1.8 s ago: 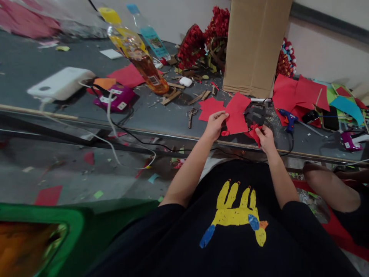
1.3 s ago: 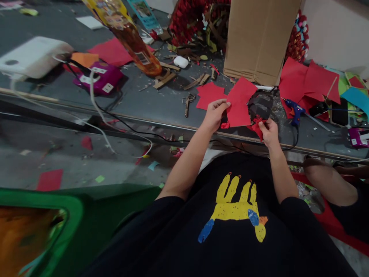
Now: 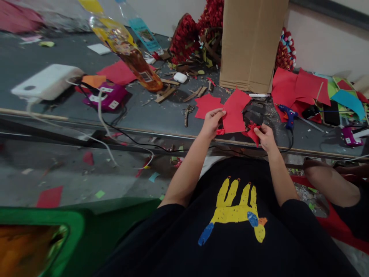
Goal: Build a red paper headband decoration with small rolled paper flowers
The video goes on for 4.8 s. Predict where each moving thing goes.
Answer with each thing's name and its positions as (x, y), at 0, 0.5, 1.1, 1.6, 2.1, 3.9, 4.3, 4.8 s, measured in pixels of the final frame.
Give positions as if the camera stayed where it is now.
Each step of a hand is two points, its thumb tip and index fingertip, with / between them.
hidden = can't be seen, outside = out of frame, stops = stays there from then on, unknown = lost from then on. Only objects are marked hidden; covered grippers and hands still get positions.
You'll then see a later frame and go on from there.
red paper headband decoration with black strips: (239, 112) (238, 109) (237, 109) (238, 108) (238, 109) (236, 108) (237, 107) (233, 100)
small red paper piece: (253, 134) (254, 131) (256, 129) (256, 130) (258, 128) hidden (269, 123) (271, 123)
left hand: (227, 112)/(224, 111) (224, 110)/(222, 110) (224, 109)/(221, 109) (224, 109)/(221, 109) (224, 109)/(221, 109) (220, 107)/(218, 108) (223, 109)/(220, 108) (219, 107)/(215, 103)
right hand: (253, 128)/(252, 126) (255, 126)/(254, 126) (258, 123)/(255, 123) stops

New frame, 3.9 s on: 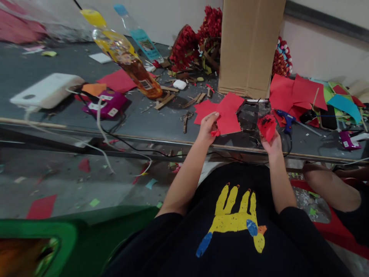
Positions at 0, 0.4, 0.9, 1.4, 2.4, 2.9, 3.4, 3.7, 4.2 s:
red paper headband decoration with black strips: (234, 114) (235, 113) (231, 106) (233, 106) (233, 110) (233, 111) (235, 112) stops
small red paper piece: hidden (267, 127) (269, 128) (267, 116) (281, 116) (263, 109) (262, 112) (265, 116) (268, 129)

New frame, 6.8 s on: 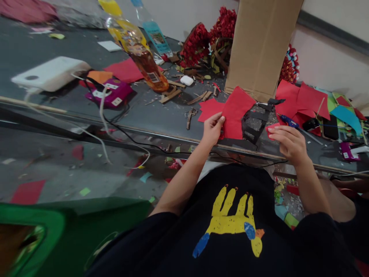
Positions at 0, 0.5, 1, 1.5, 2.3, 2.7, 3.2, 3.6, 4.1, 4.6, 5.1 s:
red paper headband decoration with black strips: (240, 115) (241, 116) (241, 115) (241, 113) (241, 113) (237, 110) (234, 112) (231, 115) stops
small red paper piece: (273, 129) (271, 123) (266, 124) (279, 129) (274, 136) (274, 135) (273, 137) (267, 135) (260, 141) (259, 142) (262, 147)
left hand: (225, 117)/(226, 113) (226, 117)/(227, 113) (226, 117)/(228, 114) (225, 116)/(225, 113) (224, 116)/(223, 113) (223, 111)/(220, 111) (220, 110)/(221, 117) (212, 119)/(210, 111) (256, 144)/(248, 146) (259, 152)/(252, 153) (259, 158)/(255, 156)
right hand: (279, 138)/(266, 137) (276, 132)/(263, 129) (272, 133)/(260, 128) (286, 130)/(277, 126) (277, 127)/(276, 126) (280, 129)/(275, 128) (282, 130)/(275, 129) (282, 133)/(273, 129) (272, 139)/(265, 137) (263, 148)/(254, 147) (267, 144)/(256, 146)

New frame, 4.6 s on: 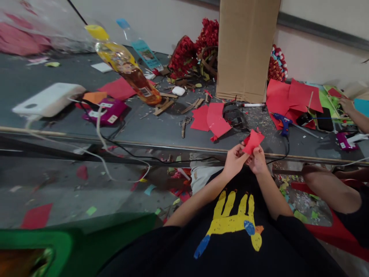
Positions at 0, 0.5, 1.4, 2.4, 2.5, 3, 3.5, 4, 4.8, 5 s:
red paper headband decoration with black strips: (221, 119) (221, 119) (221, 119) (221, 119) (221, 119) (221, 119) (221, 119) (221, 119) (222, 119) (229, 119)
small red paper piece: (253, 142) (256, 146) (250, 148) (252, 151) (252, 151) (253, 149) (249, 153) (250, 153) (273, 149) (272, 151)
left hand: (254, 151)/(247, 153) (254, 157)/(251, 156) (248, 153)/(249, 152) (256, 160)/(252, 157) (257, 161)/(253, 158) (257, 158)/(254, 155) (252, 158)/(251, 157) (245, 154)/(246, 160) (214, 117)/(210, 112) (221, 114)/(216, 105)
right hand: (257, 147)/(249, 147) (261, 143)/(251, 146) (256, 146)/(251, 147) (253, 148)/(254, 153) (254, 149)/(254, 154) (260, 151)/(257, 158) (257, 158)/(255, 154) (252, 155)/(250, 157) (274, 151)/(272, 156) (274, 153)/(271, 157)

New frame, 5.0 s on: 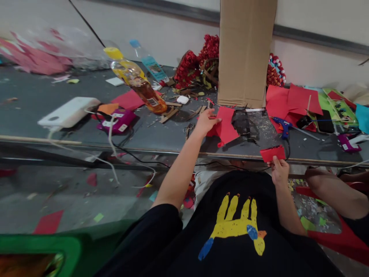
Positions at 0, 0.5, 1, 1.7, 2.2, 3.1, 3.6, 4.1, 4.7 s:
red paper headband decoration with black strips: (230, 125) (241, 125) (244, 129) (245, 133) (244, 132) (245, 133) (245, 134) (245, 135) (245, 137)
small red paper piece: (273, 154) (286, 139) (282, 124) (282, 134) (280, 132) (277, 128) (277, 133) (280, 137) (269, 139)
left hand: (222, 120)/(217, 111) (228, 119)/(227, 110) (230, 126)/(228, 120) (233, 129)/(231, 122) (231, 128)/(230, 122) (233, 130)/(230, 123) (233, 130)/(231, 124) (233, 131)/(231, 125) (234, 133)/(232, 128)
right hand: (274, 156)/(272, 160) (287, 141)/(285, 144) (279, 126)/(278, 132) (278, 128)/(275, 131) unknown

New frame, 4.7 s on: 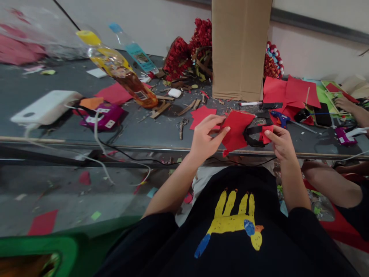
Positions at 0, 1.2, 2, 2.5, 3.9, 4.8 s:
red paper headband decoration with black strips: (242, 132) (240, 127) (257, 89) (246, 93) (233, 103) (230, 101)
small red paper piece: (267, 134) (256, 134) (261, 108) (255, 112) (248, 115) (248, 114)
left hand: (230, 127)/(228, 122) (226, 126)/(225, 121) (225, 116)/(225, 115) (224, 119)/(225, 117) (218, 113)/(215, 117) (216, 113)/(212, 118)
right hand: (264, 131)/(263, 127) (256, 131)/(258, 130) (263, 106)/(265, 107) (256, 109)/(259, 110) (247, 110)/(250, 113) (250, 109)/(249, 108)

